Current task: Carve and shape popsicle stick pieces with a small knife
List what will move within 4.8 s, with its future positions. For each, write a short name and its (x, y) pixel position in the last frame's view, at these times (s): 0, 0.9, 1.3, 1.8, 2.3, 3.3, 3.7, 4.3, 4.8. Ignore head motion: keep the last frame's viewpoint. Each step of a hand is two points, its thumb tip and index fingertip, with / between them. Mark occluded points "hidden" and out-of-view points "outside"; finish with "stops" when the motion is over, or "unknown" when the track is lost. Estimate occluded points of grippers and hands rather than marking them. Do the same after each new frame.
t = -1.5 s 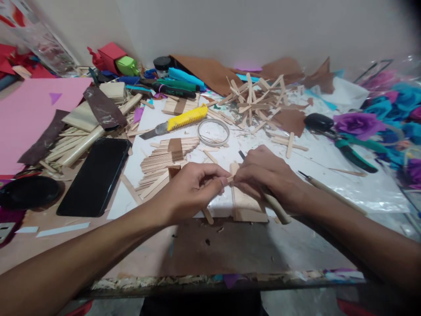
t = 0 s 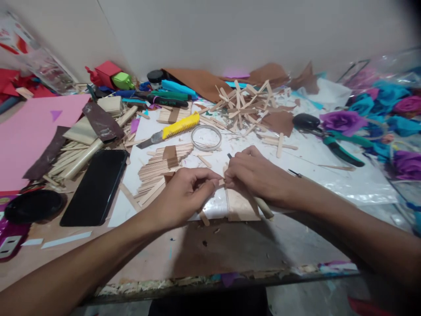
wooden-handled carving knife: (259, 202) (259, 196) (259, 199) (262, 199) (303, 175) (283, 175) (280, 174) (288, 179) (286, 182)
notched popsicle stick: (222, 183) (224, 183) (225, 186) (228, 186) (233, 183) (233, 184) (233, 185) stops
left hand: (220, 182)/(222, 191) (220, 185)/(225, 192) (222, 187)/(226, 193) (222, 188)/(225, 194) (222, 191)/(228, 191) (222, 193)/(227, 190) (223, 192)/(227, 190) (223, 191)/(228, 189) (224, 197)/(231, 195)
right hand: (229, 179)/(231, 184) (232, 186)/(233, 188) (233, 185)/(235, 187) (232, 189)/(228, 177) (295, 166)/(257, 174) (240, 174)/(270, 188) (241, 173)/(277, 187) (244, 174)/(278, 191) (240, 174)/(282, 190)

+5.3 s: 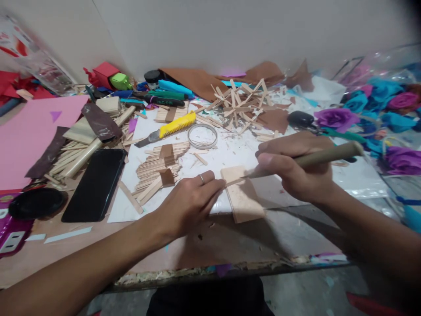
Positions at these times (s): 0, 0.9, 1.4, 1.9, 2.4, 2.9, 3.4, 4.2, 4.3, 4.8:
wooden-handled carving knife: (309, 160) (316, 159) (252, 196) (230, 190) (221, 148) stops
notched popsicle stick: (234, 181) (234, 179) (224, 180) (199, 157) (171, 133) (170, 128) (203, 151) (208, 153) stops
short popsicle stick piece: (196, 218) (196, 218) (196, 218) (196, 218) (199, 199) (202, 181) (205, 163) (206, 167) stops
left hand: (220, 189)/(226, 189) (220, 188)/(225, 188) (216, 186)/(223, 184) (202, 165)/(204, 170) (170, 138)/(174, 134) (176, 143)/(173, 144) (203, 173)/(207, 158) (204, 180)/(213, 162) (204, 180)/(215, 162) (206, 180)/(214, 166)
right hand: (251, 155)/(284, 176) (260, 150)/(271, 177) (228, 189)/(232, 187) (219, 169)/(206, 158) (190, 216)/(203, 199) (202, 218)/(209, 223) (211, 166)/(210, 172) (210, 172)/(211, 181) stops

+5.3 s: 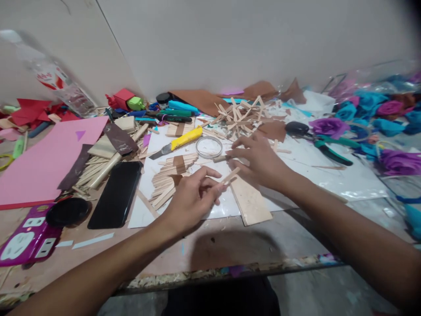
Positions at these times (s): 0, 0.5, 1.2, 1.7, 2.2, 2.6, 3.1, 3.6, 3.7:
wooden-handled carving knife: (225, 158) (231, 152) (272, 149) (263, 154) (260, 157) (259, 159) (279, 152) (264, 161) (264, 162)
notched popsicle stick: (229, 177) (242, 189) (239, 190) (239, 191) stops
left hand: (226, 185)/(222, 180) (231, 193)/(236, 192) (230, 197)/(240, 198) (231, 197)/(241, 199) (231, 199)/(240, 199) (235, 200)/(243, 200) (231, 197)/(238, 201) (232, 199)/(238, 205) (233, 198)/(239, 205)
right hand: (232, 160)/(227, 158) (229, 153)/(226, 154) (281, 111)/(281, 163) (271, 120)/(276, 168) (261, 129)/(277, 171) (256, 133)/(275, 176) (286, 120)/(283, 170) (265, 135)/(279, 178) (265, 137)/(279, 179)

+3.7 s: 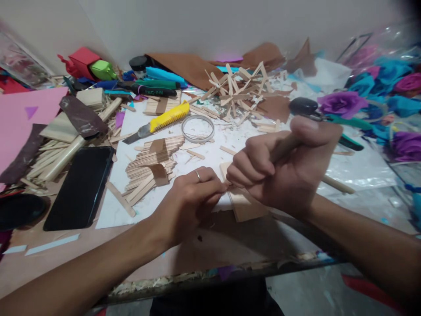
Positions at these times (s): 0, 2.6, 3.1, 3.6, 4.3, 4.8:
wooden-handled carving knife: (282, 148) hidden (304, 101) (257, 133) (250, 133) (240, 145)
right hand: (276, 103)/(287, 172) (224, 87)/(239, 140) (339, 24)/(304, 124) (246, 75)/(260, 145) (246, 69)/(254, 145) (229, 91)/(245, 151)

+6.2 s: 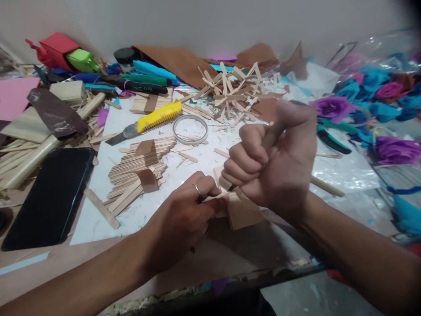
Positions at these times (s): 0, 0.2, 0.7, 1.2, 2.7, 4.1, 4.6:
wooden-handled carving knife: (270, 138) (269, 141) (269, 162) (251, 139) (305, 107) (268, 169) (283, 155)
left hand: (219, 201)/(216, 215) (220, 203)/(215, 216) (217, 209)/(232, 213) (211, 203)/(225, 216) (220, 197)/(224, 203) unknown
right hand: (288, 79)/(270, 157) (264, 91)/(274, 160) unknown

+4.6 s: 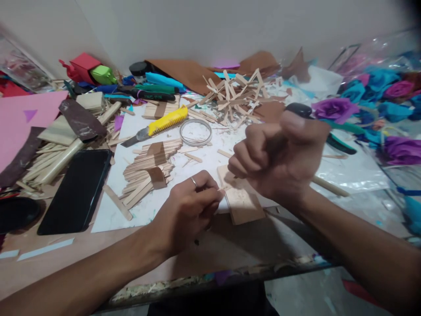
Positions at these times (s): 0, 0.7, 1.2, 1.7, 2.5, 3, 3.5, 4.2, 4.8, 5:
wooden-handled carving knife: (271, 149) (257, 151) (250, 154) hidden hidden (295, 131) (278, 153) (270, 163) (273, 142) (275, 139)
notched popsicle stick: (232, 189) (231, 189) (227, 190) (227, 191) (226, 194) (231, 193) (228, 192) (224, 193) (230, 183) (232, 184)
left hand: (215, 198)/(224, 205) (216, 196)/(226, 201) (214, 200)/(225, 204) (215, 200)/(225, 204) (222, 196)/(223, 199) (218, 198)/(225, 207) (217, 204)/(223, 209) (215, 197)/(230, 201) (224, 207)/(240, 196) (227, 215)/(244, 203)
right hand: (263, 106)/(274, 168) (300, 49)/(263, 142) (265, 80)/(256, 157) (265, 89)/(257, 159) (275, 123)/(254, 176) unknown

